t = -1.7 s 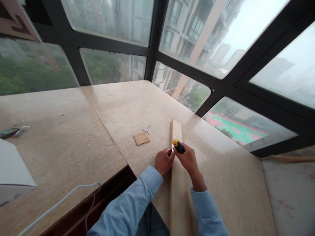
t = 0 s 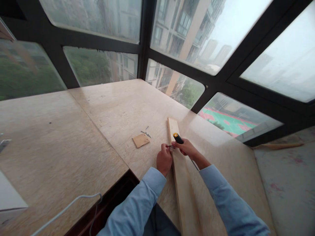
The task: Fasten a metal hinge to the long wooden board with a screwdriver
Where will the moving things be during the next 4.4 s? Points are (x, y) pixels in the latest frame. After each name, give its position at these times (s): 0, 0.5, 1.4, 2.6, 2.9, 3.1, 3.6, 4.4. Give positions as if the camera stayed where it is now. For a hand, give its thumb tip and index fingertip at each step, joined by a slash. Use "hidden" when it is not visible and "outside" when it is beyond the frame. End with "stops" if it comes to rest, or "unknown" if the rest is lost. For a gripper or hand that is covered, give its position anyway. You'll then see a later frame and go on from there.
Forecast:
black and yellow screwdriver: (178, 139) (179, 140) (155, 126) (155, 135) (152, 137) (155, 137) stops
long wooden board: (181, 174) (181, 174) (181, 174) (181, 174) (181, 174) (181, 174) (180, 175) (119, 141)
small metal hinge: (171, 147) (171, 147) (149, 135) stops
left hand: (168, 147)/(169, 147) (167, 148)/(167, 145) (174, 152)/(171, 151) (172, 153)/(173, 155) (172, 153)/(173, 155) (174, 153)/(171, 150) (176, 145)/(170, 142) (125, 121)/(123, 117)
right hand: (172, 142)/(176, 145) (173, 148)/(175, 145) (153, 134)/(154, 134) (154, 131)/(158, 128) (151, 131)/(157, 129) (157, 132)/(161, 129) (212, 164)/(210, 159) (213, 178)/(206, 174)

